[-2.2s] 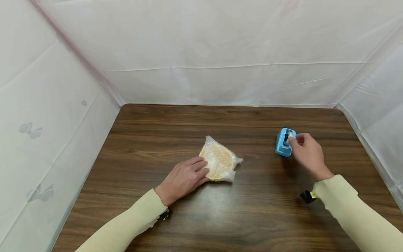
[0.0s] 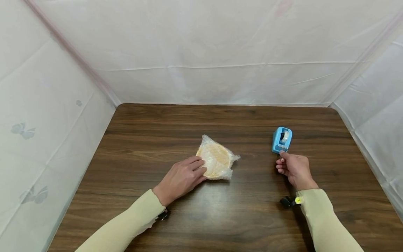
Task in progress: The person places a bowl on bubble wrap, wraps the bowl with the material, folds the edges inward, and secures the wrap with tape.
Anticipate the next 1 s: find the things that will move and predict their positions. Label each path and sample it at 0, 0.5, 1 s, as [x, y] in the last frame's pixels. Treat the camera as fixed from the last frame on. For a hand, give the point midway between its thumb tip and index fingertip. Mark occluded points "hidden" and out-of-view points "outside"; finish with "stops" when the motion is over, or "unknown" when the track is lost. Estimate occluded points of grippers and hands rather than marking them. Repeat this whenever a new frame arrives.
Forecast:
piece of clear tape: [281, 150] [278, 157] [238, 153]
right hand: [275, 155] [270, 159] [235, 154]

